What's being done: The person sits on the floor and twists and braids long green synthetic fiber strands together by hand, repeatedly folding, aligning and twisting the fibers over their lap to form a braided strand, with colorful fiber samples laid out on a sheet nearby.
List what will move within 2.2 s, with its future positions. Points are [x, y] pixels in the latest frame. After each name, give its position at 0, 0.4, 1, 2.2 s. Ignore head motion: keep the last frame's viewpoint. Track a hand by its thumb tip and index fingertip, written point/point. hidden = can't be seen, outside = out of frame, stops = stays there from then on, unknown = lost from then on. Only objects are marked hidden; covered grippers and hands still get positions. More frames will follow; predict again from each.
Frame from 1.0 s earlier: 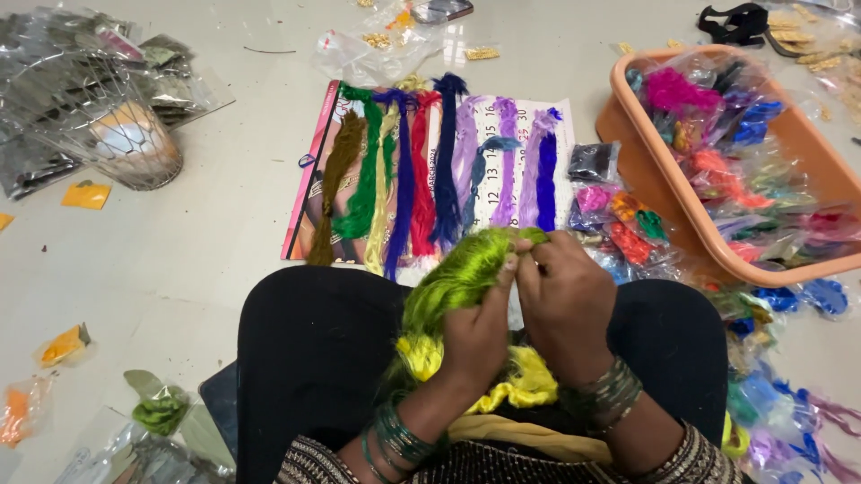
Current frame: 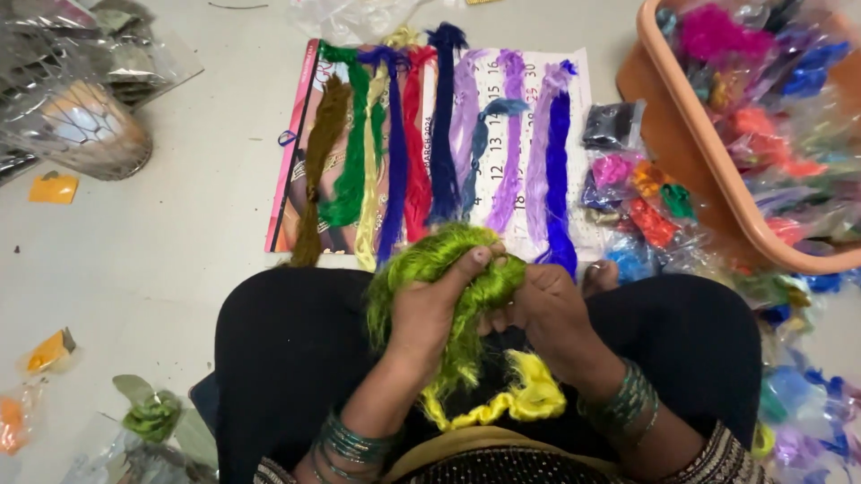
lime green fiber bundle: [451, 285] [456, 293] [466, 306] [458, 314]
left hand: [482, 250]/[499, 253] [478, 253]/[492, 257] [466, 261]/[484, 289] [453, 270]/[474, 275]
right hand: [504, 271]/[496, 307] [495, 283]/[480, 308] [502, 305]/[481, 316] [499, 302]/[487, 325]

